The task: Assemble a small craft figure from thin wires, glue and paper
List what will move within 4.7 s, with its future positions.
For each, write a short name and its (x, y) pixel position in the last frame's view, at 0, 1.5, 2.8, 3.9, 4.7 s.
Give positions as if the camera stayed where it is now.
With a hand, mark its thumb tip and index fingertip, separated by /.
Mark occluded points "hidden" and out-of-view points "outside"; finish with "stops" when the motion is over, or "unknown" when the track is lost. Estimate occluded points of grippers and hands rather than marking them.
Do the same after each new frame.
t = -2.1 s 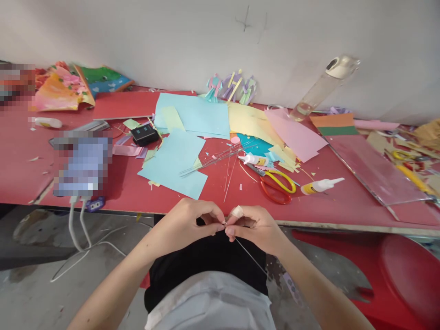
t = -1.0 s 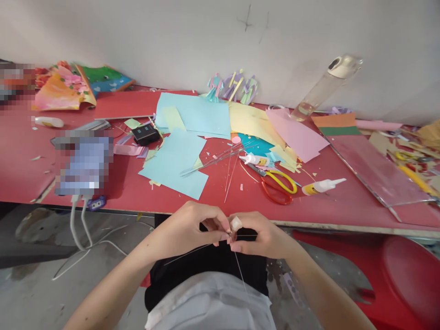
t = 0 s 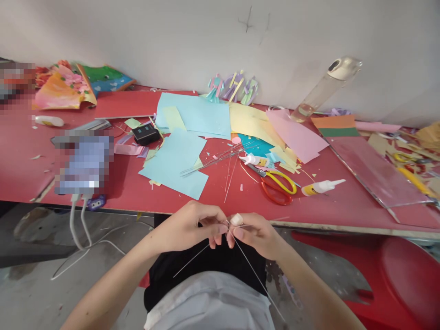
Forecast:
thin silver wires: (228, 225) (234, 225) (236, 237) (232, 222) (234, 238)
left hand: (227, 227)/(225, 235) (234, 228)/(235, 237) (237, 235)/(233, 243) (230, 222)/(229, 233) (226, 235)/(229, 239)
right hand: (233, 230)/(231, 241) (243, 228)/(239, 234) (245, 236)/(237, 238) (240, 224)/(233, 226) (236, 239)/(236, 244)

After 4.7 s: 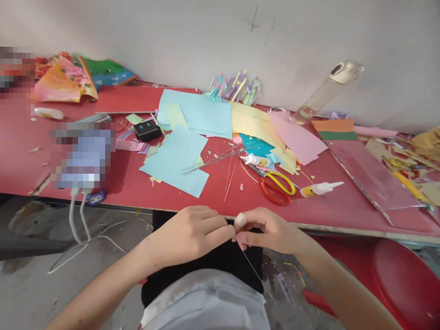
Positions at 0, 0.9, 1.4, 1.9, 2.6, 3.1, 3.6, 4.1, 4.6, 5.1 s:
thin silver wires: (234, 236) (224, 215) (226, 220) (225, 216) (228, 214) (224, 217) (231, 238) (227, 234) (225, 219) (221, 212)
left hand: (226, 232)/(229, 237) (217, 213)/(218, 224) (222, 223)/(221, 231) (223, 217)/(219, 224) (225, 215)/(225, 224) (226, 216)/(220, 225) (223, 234)/(227, 240) (220, 230)/(224, 238) (221, 218)/(216, 226) (216, 210)/(215, 220)
right hand: (236, 237)/(236, 241) (229, 216)/(237, 228) (235, 221)/(245, 234) (240, 214)/(245, 230) (230, 216)/(225, 217) (232, 222)/(223, 222) (244, 240)/(246, 260) (235, 249)/(250, 255) (235, 228)/(256, 236) (227, 218)/(238, 228)

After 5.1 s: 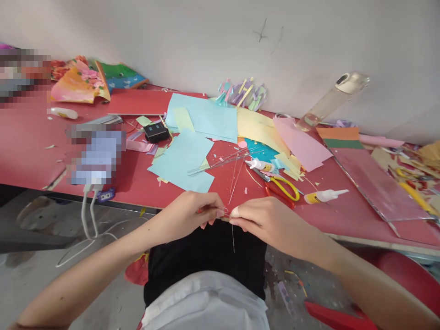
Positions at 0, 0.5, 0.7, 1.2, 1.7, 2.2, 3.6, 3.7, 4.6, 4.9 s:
thin silver wires: (227, 214) (227, 212) (227, 210) (226, 211) (232, 210) (233, 217) (232, 220) (234, 220) (238, 244) (239, 247)
left hand: (222, 212)/(221, 222) (220, 209)/(220, 219) (221, 210)/(218, 219) (224, 207)/(217, 218) (233, 208)/(229, 215) (232, 218)/(229, 222) (227, 221)/(226, 230) (225, 222)/(225, 230) (228, 238)/(224, 247) (232, 247)/(222, 249)
right hand: (232, 220)/(243, 231) (230, 218)/(233, 225) (233, 214)/(239, 223) (246, 218)/(242, 225) (243, 221)/(237, 213) (241, 210)/(236, 224) (255, 220)/(244, 224) (252, 225)/(238, 224) (249, 234)/(239, 249) (243, 251)/(252, 267)

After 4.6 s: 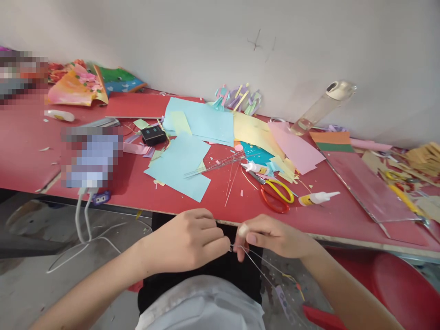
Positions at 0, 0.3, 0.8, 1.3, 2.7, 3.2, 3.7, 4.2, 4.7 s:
thin silver wires: (233, 246) (234, 249) (227, 234) (223, 220) (231, 234) (223, 225) (223, 224) (218, 219) (215, 215)
left hand: (223, 240)/(220, 249) (227, 248)/(218, 250) (224, 234)/(217, 243) (213, 221)/(216, 226) (216, 230)/(209, 242) (219, 226)/(212, 237) (212, 229)/(214, 235) (208, 220)/(201, 231) (208, 215)/(201, 226)
right hand: (244, 235)/(235, 251) (237, 252)/(247, 269) (250, 234)/(250, 248) (254, 238)/(250, 232) (239, 241)/(237, 253) (244, 227)/(235, 223) (336, 262)/(246, 230) (284, 215)/(267, 220) (257, 219)/(259, 215)

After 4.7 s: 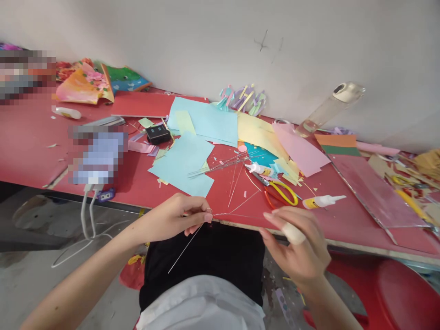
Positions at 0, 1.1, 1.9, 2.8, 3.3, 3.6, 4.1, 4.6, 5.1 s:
thin silver wires: (219, 215) (223, 227) (221, 227) (234, 258) (234, 234) (232, 224) (237, 236) stops
left hand: (211, 216)/(204, 226) (214, 225)/(210, 235) (213, 223)/(211, 234) (219, 254)/(231, 257) (223, 235)/(230, 239) (222, 223)/(222, 229) (224, 237)/(221, 247) (226, 239)/(219, 254) (231, 234)/(228, 243)
right hand: (261, 221)/(263, 217) (243, 232)/(241, 243) (237, 237)/(232, 241) (257, 256)/(248, 270) (248, 235)/(237, 236) (240, 228)/(238, 224) (253, 240)/(253, 241) (253, 238)/(253, 241) (248, 242)/(250, 252)

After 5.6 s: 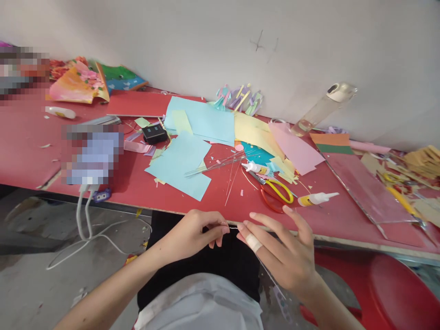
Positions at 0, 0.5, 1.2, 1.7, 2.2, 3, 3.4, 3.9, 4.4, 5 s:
thin silver wires: (232, 227) (230, 231) (232, 241) (237, 238) (236, 252) (236, 241) (230, 223) (223, 231) (225, 227) (228, 251)
left hand: (227, 227)/(227, 237) (215, 232)/(222, 238) (237, 242)/(232, 264) (226, 235)/(236, 245) (235, 248)/(233, 273) (236, 240)/(236, 263) (217, 226)/(224, 235) (218, 231)/(221, 244) (204, 228)/(218, 238) (227, 246)/(220, 267)
right hand: (243, 229)/(240, 233) (237, 228)/(241, 238) (249, 244)/(240, 248) (242, 232)/(244, 245) (250, 263)/(244, 244) (242, 241)/(246, 246) (234, 227)/(234, 231) (236, 238)/(229, 233) (231, 225)/(233, 242) (237, 241)/(241, 251)

